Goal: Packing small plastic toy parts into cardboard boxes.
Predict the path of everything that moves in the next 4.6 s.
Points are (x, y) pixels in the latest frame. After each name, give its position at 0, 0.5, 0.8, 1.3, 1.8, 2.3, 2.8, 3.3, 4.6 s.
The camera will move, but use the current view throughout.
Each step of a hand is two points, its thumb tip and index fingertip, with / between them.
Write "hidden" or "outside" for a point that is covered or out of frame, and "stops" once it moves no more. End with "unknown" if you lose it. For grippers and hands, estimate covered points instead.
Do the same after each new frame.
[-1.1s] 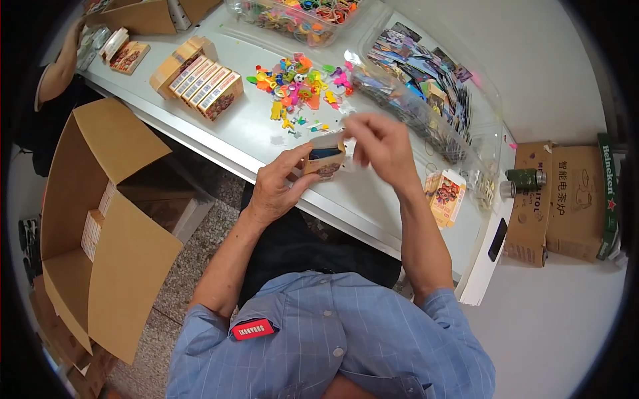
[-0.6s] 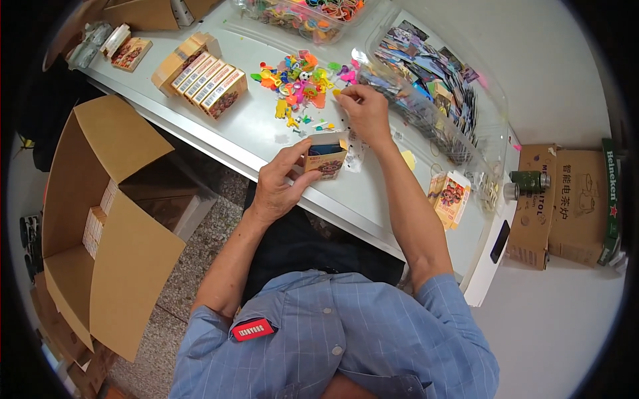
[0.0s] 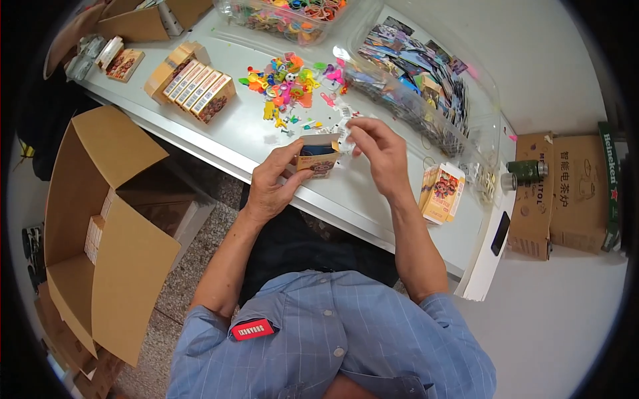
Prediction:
small orange printed carton: (318, 160) (317, 171) (323, 179) (323, 183) (322, 184) (320, 184) (321, 185) (322, 186) (220, 109)
left hand: (308, 174)/(303, 141) (309, 179)/(310, 153) (314, 179)/(317, 160) (318, 174)/(324, 156) (314, 178)/(322, 165) (313, 176)/(321, 162) (321, 167)/(325, 163) (319, 168)/(325, 164) (226, 127)/(218, 109)
right hand: (353, 135)/(348, 127) (322, 141)/(320, 143) (341, 162)/(334, 158) (337, 186)/(339, 172) (333, 191)/(336, 173) (336, 185)/(335, 175) (341, 176)/(338, 170) (339, 177)/(339, 172) (345, 195)/(343, 187)

